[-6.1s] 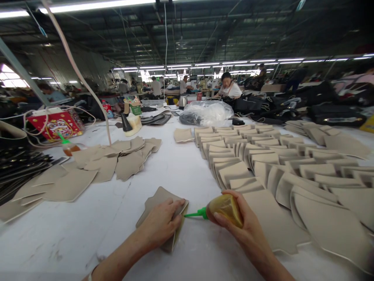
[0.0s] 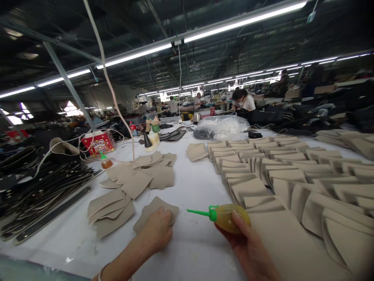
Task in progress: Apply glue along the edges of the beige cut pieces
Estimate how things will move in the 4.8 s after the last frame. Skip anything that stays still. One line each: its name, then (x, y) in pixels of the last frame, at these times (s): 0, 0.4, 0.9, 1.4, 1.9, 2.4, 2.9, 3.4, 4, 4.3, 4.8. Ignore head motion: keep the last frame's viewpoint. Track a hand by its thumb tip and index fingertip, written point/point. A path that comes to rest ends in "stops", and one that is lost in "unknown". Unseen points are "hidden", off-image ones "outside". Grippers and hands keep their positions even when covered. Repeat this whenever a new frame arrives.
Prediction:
amber glue bottle with green nozzle: (229, 219) (228, 216) (207, 213) (206, 214) (210, 216) (211, 219) (210, 227) (208, 235) (209, 238) (210, 236) (212, 222)
beige cut piece: hidden (157, 221) (159, 226) (161, 225) stops
right hand: (233, 213)/(230, 208) (225, 212)/(229, 202) (198, 215)/(208, 197) (198, 216)/(205, 198) (202, 218)/(209, 201) (203, 219)/(211, 203) (203, 226)/(210, 210) (201, 235)/(209, 216) (202, 240)/(210, 220) (203, 241)/(210, 220) (205, 225)/(214, 208)

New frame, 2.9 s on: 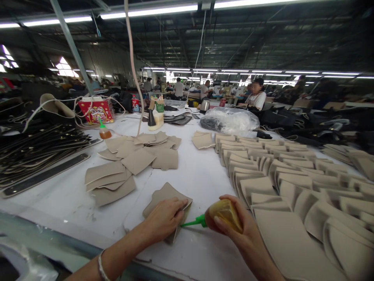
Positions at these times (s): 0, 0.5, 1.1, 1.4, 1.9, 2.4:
amber glue bottle with green nozzle: (222, 216) (221, 223) (223, 227) (223, 225) (226, 212) (227, 211)
right hand: (217, 214)/(223, 200) (215, 223)/(222, 206) (217, 228)/(222, 210) (217, 229)/(222, 210) (219, 214)/(227, 199) (220, 208)/(229, 195)

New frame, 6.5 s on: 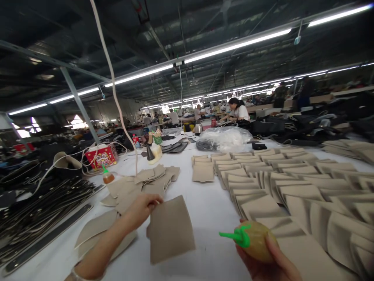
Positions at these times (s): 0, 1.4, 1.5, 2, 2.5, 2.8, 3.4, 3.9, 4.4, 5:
amber glue bottle with green nozzle: hidden (243, 246) (240, 244) (220, 231) (218, 233) (221, 233) (224, 242) (226, 237) (221, 255) (221, 263)
beige cut piece: (171, 229) (168, 251) (168, 251) (167, 249) (167, 250) (167, 250) (167, 250) (167, 250) stops
left hand: (153, 206)/(164, 205) (184, 260)/(188, 248) (182, 254)/(189, 243) (180, 253)/(193, 239) (183, 253)/(193, 244) (184, 253)/(193, 244) (183, 252)/(193, 243) (183, 254)/(192, 242) (183, 253)/(192, 239) (184, 254)/(190, 237)

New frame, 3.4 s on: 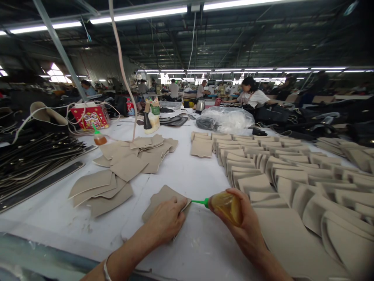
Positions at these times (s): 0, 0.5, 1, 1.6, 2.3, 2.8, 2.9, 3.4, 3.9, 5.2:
amber glue bottle with green nozzle: (224, 207) (226, 204) (220, 217) (219, 223) (218, 230) (218, 229) (219, 226) (223, 209) (224, 210) hidden
beige cut piece: (165, 208) (165, 209) (166, 210) (166, 211) (166, 211) (167, 210) (167, 210) (168, 209) (169, 208) (200, 150)
left hand: (181, 211)/(189, 205) (181, 213)/(189, 204) (181, 211)/(188, 202) (181, 213)/(187, 200) (181, 214)/(187, 200) (182, 214)/(186, 200) (182, 214)/(186, 201) (182, 213)/(187, 202) (181, 213)/(187, 202) (190, 154)/(187, 156)
right hand: (219, 209)/(227, 193) (221, 202)/(229, 191) (215, 211)/(222, 199) (214, 221)/(221, 206) (214, 229)/(219, 208) (213, 228)/(219, 209) (214, 228)/(220, 209) (216, 211)/(225, 195) (218, 206)/(228, 194) unknown

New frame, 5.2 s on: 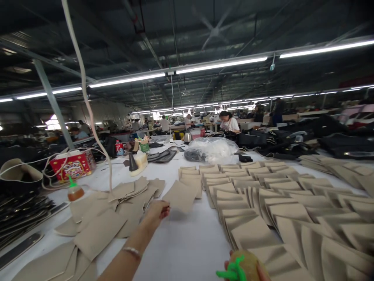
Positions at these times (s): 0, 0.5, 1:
beige cut piece: (180, 197) (188, 190) (188, 190)
beige cut piece: hidden (129, 219) outside
left hand: (172, 200)/(169, 205) (155, 212)/(151, 201) outside

